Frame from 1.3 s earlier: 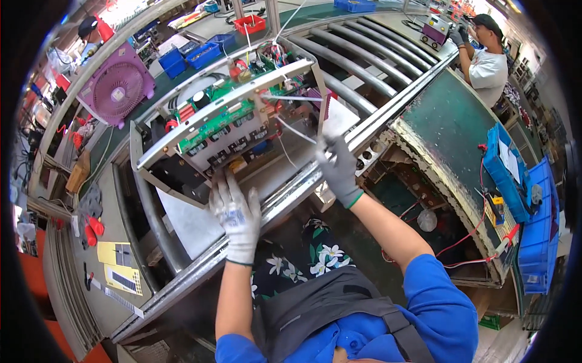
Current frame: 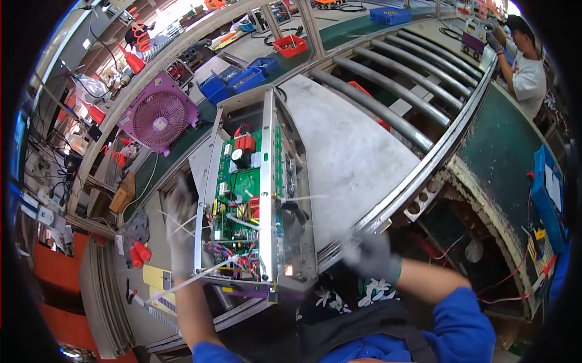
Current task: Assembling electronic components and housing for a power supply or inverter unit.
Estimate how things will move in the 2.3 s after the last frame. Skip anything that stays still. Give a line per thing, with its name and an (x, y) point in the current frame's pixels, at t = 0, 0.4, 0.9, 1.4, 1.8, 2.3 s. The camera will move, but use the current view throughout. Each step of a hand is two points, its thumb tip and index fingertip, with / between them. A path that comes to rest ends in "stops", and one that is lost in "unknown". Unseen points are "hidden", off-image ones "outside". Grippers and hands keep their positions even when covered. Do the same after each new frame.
open metal inverter chassis with green circuit board: (255, 191) (259, 197) (268, 232) stops
black-handled cutters: (532, 243) (532, 243) (532, 243) (536, 227) (502, 241) (372, 300)
left hand: (185, 202)/(186, 189) (296, 304)/(235, 287) (344, 263)/(331, 244) (288, 268)/(260, 254) (334, 321)/(303, 294) (365, 318)/(360, 304)
right hand: (339, 248)/(330, 226) (293, 123)/(289, 109) (397, 216)/(396, 201) (538, 220)/(540, 214) (501, 270)/(505, 252) (362, 320)/(354, 304)

